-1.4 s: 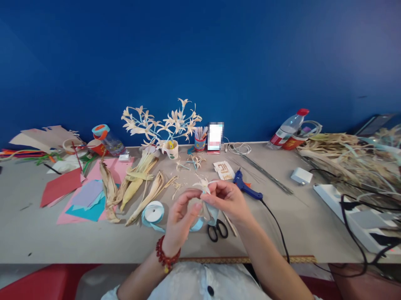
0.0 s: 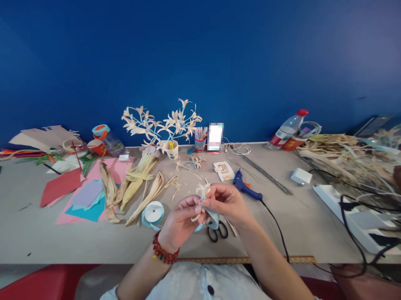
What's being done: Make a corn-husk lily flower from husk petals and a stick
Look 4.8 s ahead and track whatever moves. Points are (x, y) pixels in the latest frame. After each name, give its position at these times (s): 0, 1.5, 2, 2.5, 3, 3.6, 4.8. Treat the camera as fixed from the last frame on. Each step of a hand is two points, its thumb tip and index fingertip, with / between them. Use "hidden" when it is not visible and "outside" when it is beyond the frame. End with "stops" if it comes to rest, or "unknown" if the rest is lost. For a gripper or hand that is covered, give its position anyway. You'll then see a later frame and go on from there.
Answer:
corn-husk lily flower on a stem: (203, 192) (194, 200) (195, 203) (194, 196) (193, 195) stops
light blue ribbon strip: (212, 217) (205, 223) (201, 226) (200, 220) (197, 223) (196, 220) (196, 219)
left hand: (203, 207)/(201, 208) (196, 204)/(198, 199) (196, 207)/(196, 205) (196, 198)/(197, 201) (196, 199)/(195, 198) stops
right hand: (204, 202)/(209, 202) (202, 212)/(199, 215) (202, 215)/(200, 216) (205, 204)/(198, 204) (203, 203)/(207, 206) (202, 204)/(208, 206) (201, 205)/(205, 208)

